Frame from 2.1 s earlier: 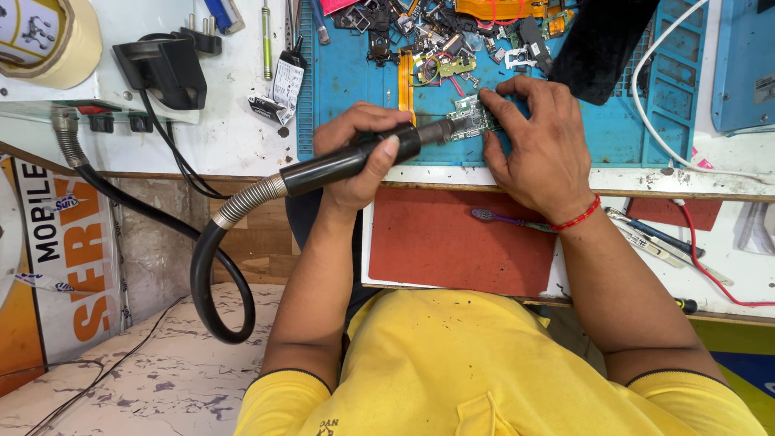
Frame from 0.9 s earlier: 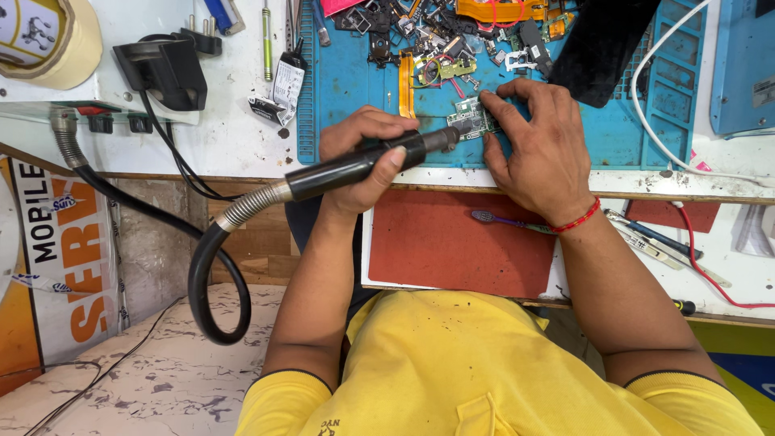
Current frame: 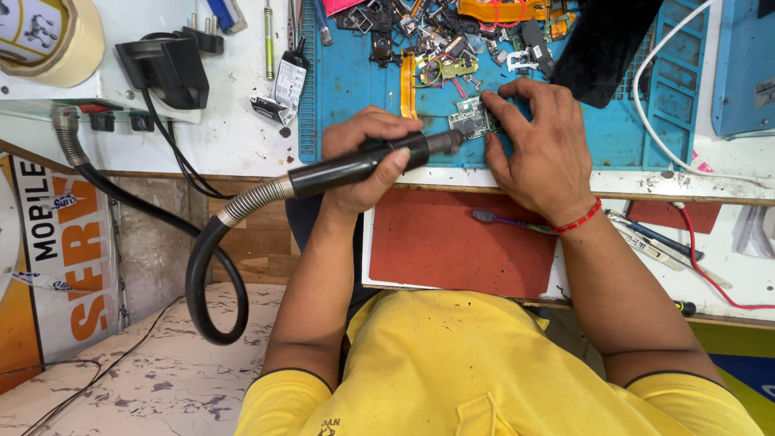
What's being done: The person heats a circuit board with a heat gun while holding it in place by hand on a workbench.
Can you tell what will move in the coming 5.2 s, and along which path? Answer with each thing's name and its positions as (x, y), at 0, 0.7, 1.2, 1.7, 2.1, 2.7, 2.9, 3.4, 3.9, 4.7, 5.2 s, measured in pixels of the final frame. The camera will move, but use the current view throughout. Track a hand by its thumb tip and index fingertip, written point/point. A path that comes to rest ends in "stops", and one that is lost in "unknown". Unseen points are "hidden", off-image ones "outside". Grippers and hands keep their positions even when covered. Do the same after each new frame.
black heat gun with hose: (366, 165) (361, 166) (358, 166) (350, 159) (347, 161) (359, 166) (359, 169) (362, 165) (361, 163) (366, 156) (356, 152)
left hand: (405, 150)/(399, 132) (394, 143)/(391, 133) (390, 142)/(388, 132) (377, 130)/(377, 122) (378, 136)/(379, 128) (392, 140)/(389, 132) (391, 141)/(390, 135) (399, 143)/(395, 129) (396, 140)/(392, 126) (404, 136)/(395, 118) (387, 127)/(388, 117)
right hand: (492, 138)/(486, 95) (491, 139)/(487, 97) (492, 139)/(488, 96) (491, 139)/(490, 92) (491, 140)/(488, 97) (507, 136)/(486, 94) (507, 137)/(486, 94) (507, 137)/(486, 94) (506, 138)/(486, 94) (504, 138)/(483, 95) (507, 133)/(507, 82)

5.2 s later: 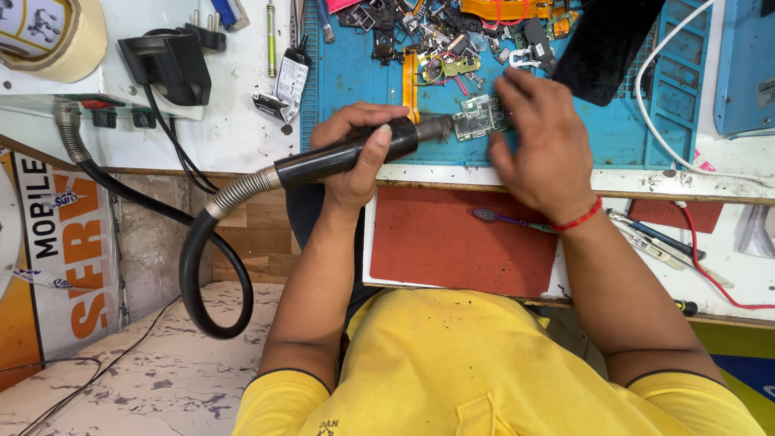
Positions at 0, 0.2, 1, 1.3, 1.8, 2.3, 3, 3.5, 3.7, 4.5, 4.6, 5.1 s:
black heat gun with hose: (355, 153) (362, 162) (362, 151) (365, 158) (370, 161) (374, 163) (365, 155) (358, 157) (353, 154) (361, 162) (358, 156) (355, 152)
left hand: (386, 128)/(387, 117) (397, 141)/(396, 128) (404, 141)/(399, 124) (408, 148)/(401, 128) (413, 150)/(406, 131) (417, 156)/(410, 133) (405, 141)/(399, 125) (400, 145)/(396, 130) (390, 135)/(387, 123) (396, 144)/(394, 130) (394, 136)/(392, 124) (394, 134)/(391, 122)
right hand: (506, 134)/(506, 83) (493, 136)/(496, 85) (494, 136)/(490, 90) (494, 136)/(490, 91) (492, 136)/(491, 91) (492, 136)/(491, 91) (493, 136)/(492, 90) (494, 135)/(491, 91) (490, 137)/(489, 89) stops

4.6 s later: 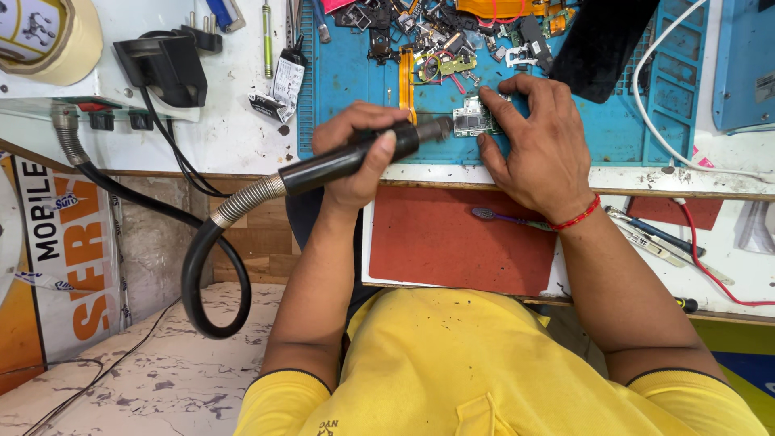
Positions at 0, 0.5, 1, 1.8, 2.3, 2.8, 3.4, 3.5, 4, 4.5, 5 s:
left hand: (392, 137)/(390, 124) (392, 135)/(390, 123) (388, 135)/(386, 124) (395, 143)/(393, 133) (399, 149)/(397, 134) (395, 147)/(392, 131) (412, 153)/(403, 132) (406, 151)/(400, 132) (410, 152)/(403, 130) (408, 149)/(401, 131) (397, 142)/(391, 126)

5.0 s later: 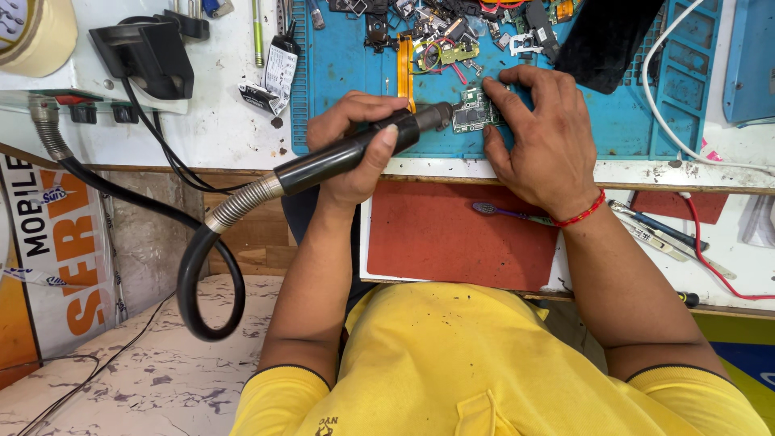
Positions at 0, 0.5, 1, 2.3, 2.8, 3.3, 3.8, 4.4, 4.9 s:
left hand: (397, 135)/(390, 118) (388, 130)/(385, 116) (389, 135)/(387, 122) (402, 136)/(394, 120) (408, 139)/(401, 121) (409, 140)/(401, 121) (407, 140)/(399, 120) (411, 147)/(406, 123) (411, 146)/(405, 125)

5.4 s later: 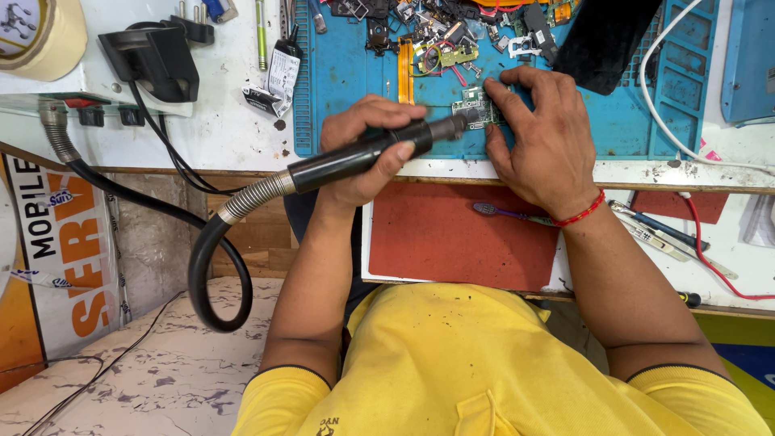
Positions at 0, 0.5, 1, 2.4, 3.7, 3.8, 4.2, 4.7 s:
black heat gun with hose: (368, 155) (349, 153) (348, 153) (352, 160) (365, 150) (368, 157) stops
left hand: (414, 149)/(407, 125) (389, 132)/(383, 117) (384, 134)/(383, 121) (387, 135)/(384, 125) (407, 139)/(397, 116) (411, 148)/(402, 122) (416, 151)/(409, 126) (414, 153)/(407, 128)

